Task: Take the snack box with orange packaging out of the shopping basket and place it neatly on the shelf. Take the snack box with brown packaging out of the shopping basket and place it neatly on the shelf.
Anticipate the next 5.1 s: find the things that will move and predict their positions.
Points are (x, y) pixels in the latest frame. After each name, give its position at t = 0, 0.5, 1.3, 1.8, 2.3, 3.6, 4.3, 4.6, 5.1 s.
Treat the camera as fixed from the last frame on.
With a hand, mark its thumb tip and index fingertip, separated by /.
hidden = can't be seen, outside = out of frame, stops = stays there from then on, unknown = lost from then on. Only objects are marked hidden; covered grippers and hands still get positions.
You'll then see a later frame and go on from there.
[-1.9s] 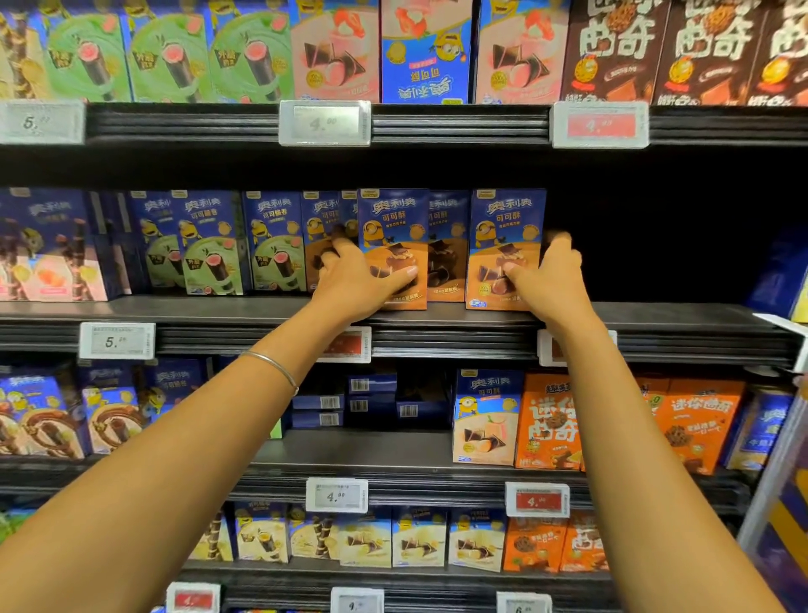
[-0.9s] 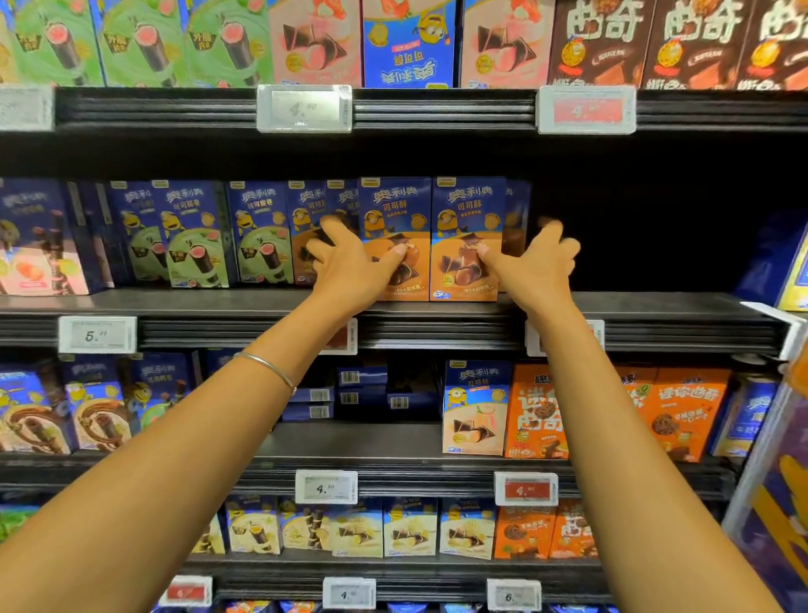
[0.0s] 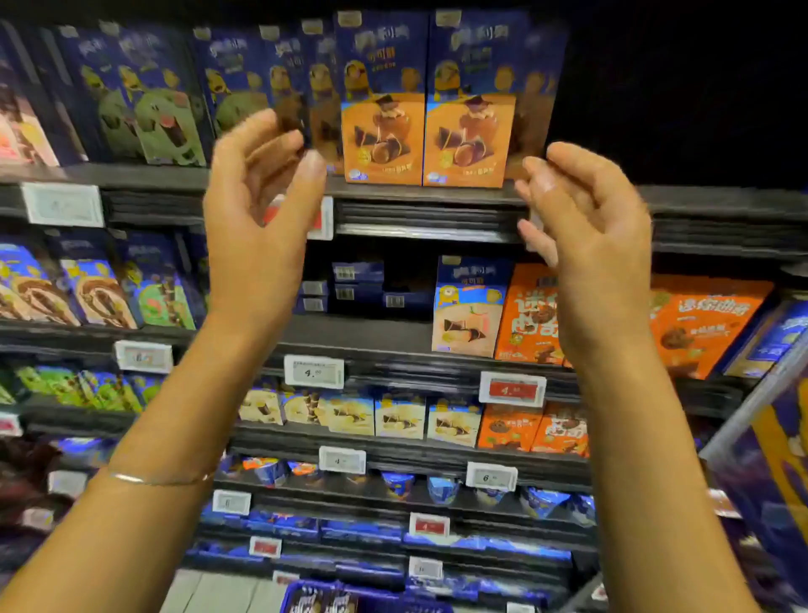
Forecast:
brown mini cookie box: hidden (320, 612) outside outside outside outside outside outside outside
left hand: (308, 161)/(276, 131) outside (289, 596)/outside (307, 605)/outside (326, 612)/outside (316, 606)/outside outside (321, 611)/outside outside
right hand: (534, 174)/(547, 151) outside outside outside outside outside outside outside outside

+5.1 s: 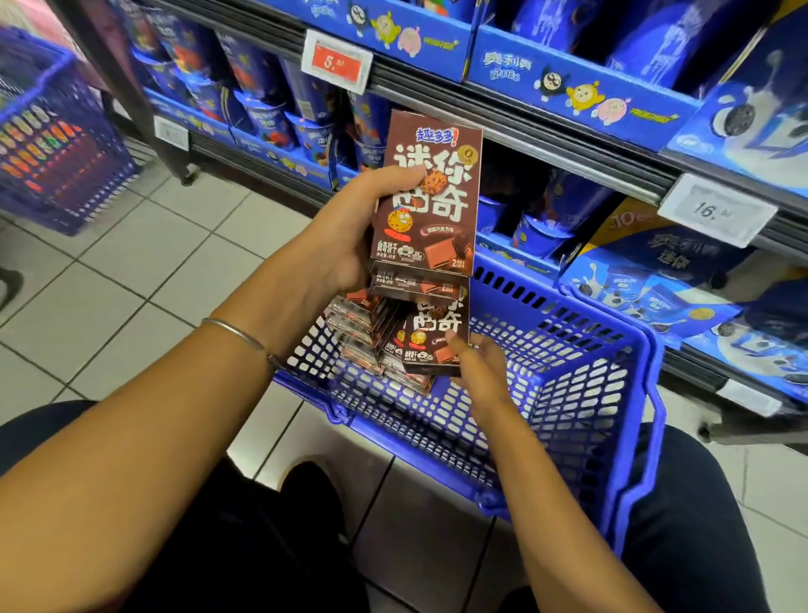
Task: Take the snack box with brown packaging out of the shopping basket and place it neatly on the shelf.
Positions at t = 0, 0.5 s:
brown mini cookie box: (433, 334) (544, 235)
right hand: (448, 334)/(454, 339) (561, 265)/(552, 255)

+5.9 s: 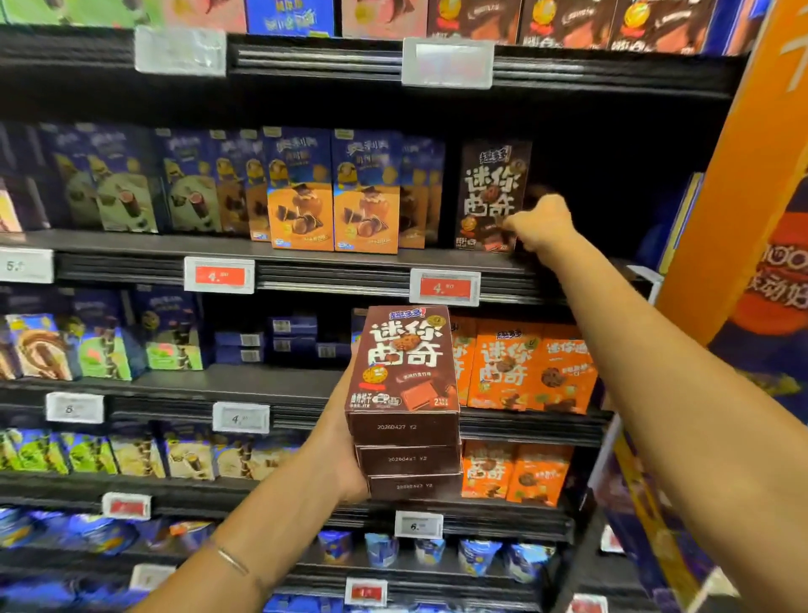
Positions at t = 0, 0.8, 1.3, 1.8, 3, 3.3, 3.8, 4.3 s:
brown mini cookie box: hidden hidden (438, 481) (429, 493) (431, 466) (434, 462) (437, 459) hidden
brown mini cookie box: hidden hidden (436, 461) (415, 467) (439, 392) (437, 389) (440, 386) (430, 390)
brown mini cookie box: hidden hidden (436, 371) (444, 394) (539, 199) (538, 198) (532, 197) (528, 196)
brown mini cookie box: (492, 196) (480, 195) (473, 194) stops

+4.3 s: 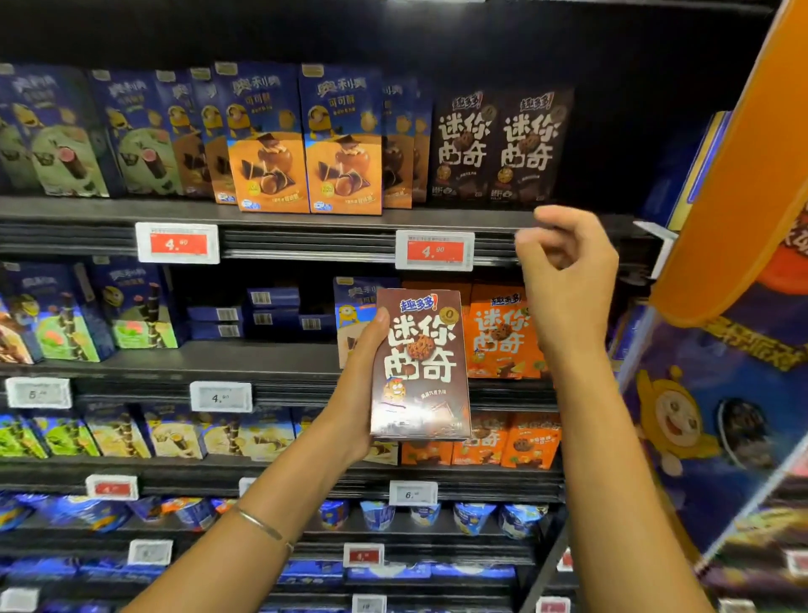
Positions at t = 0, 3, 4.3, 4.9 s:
brown mini cookie box: hidden (427, 185) (511, 146) (490, 148)
brown mini cookie box: (420, 364) (591, 152) (603, 136) (603, 136)
left hand: (389, 320)/(425, 332) (396, 123)/(409, 156) (492, 89)/(478, 123) (458, 126)/(441, 55)
right hand: (529, 232)/(540, 213) (617, 136)/(635, 135) (520, 153)/(546, 131) (509, 164)/(518, 166)

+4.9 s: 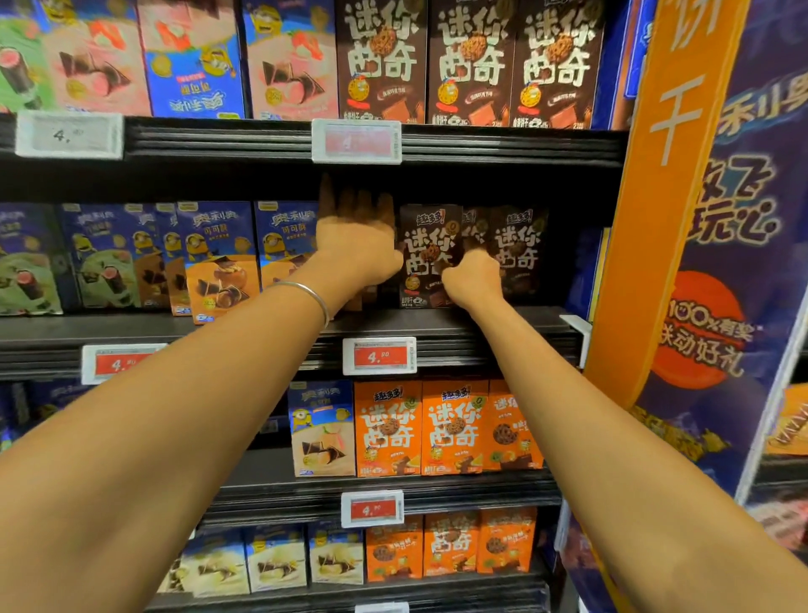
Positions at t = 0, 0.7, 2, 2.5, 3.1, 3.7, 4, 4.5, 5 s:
brown mini cookie box: (429, 257) (413, 255) hidden hidden hidden hidden hidden hidden hidden
left hand: (398, 243)/(380, 188) (385, 247)/(372, 194) outside outside outside outside outside outside outside
right hand: (448, 270)/(455, 271) (431, 269)/(444, 264) outside outside outside outside outside outside outside

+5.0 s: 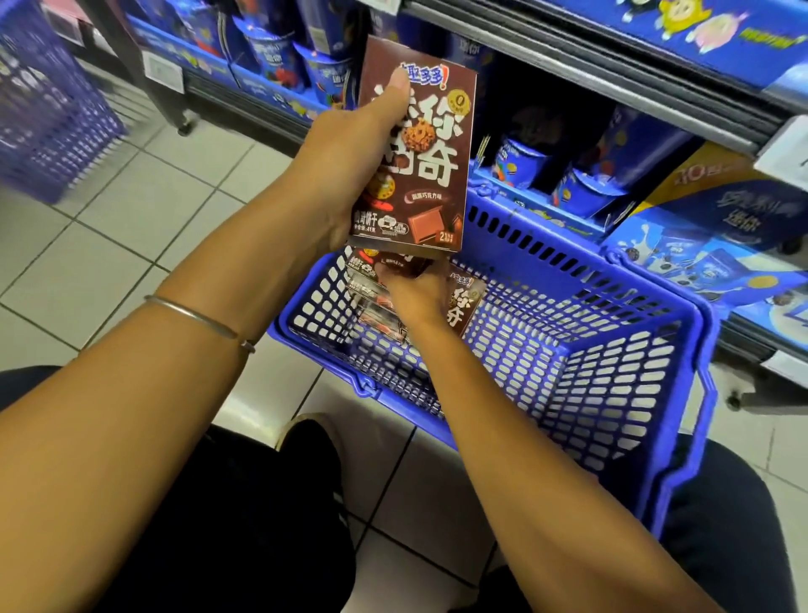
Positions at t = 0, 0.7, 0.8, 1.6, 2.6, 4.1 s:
brown mini cookie box: (412, 149) (373, 113) (359, 117) (387, 233) (368, 252) (415, 282)
brown mini cookie box: (389, 265) (496, 177) (531, 151) (443, 134) (401, 153) (423, 267)
brown mini cookie box: hidden (408, 272) (408, 272) (408, 272) (446, 256) (439, 103)
left hand: (412, 83)/(421, 134) (367, 26)/(382, 87) (350, 25)/(372, 86) (434, 112)/(431, 137) (392, 126)/(379, 155) (357, 97)/(451, 163)
right hand: (373, 266)/(420, 256) (496, 210)/(493, 216) (530, 188)/(523, 195) (477, 180)/(448, 183) (440, 271)/(443, 270) (399, 287)/(424, 312)

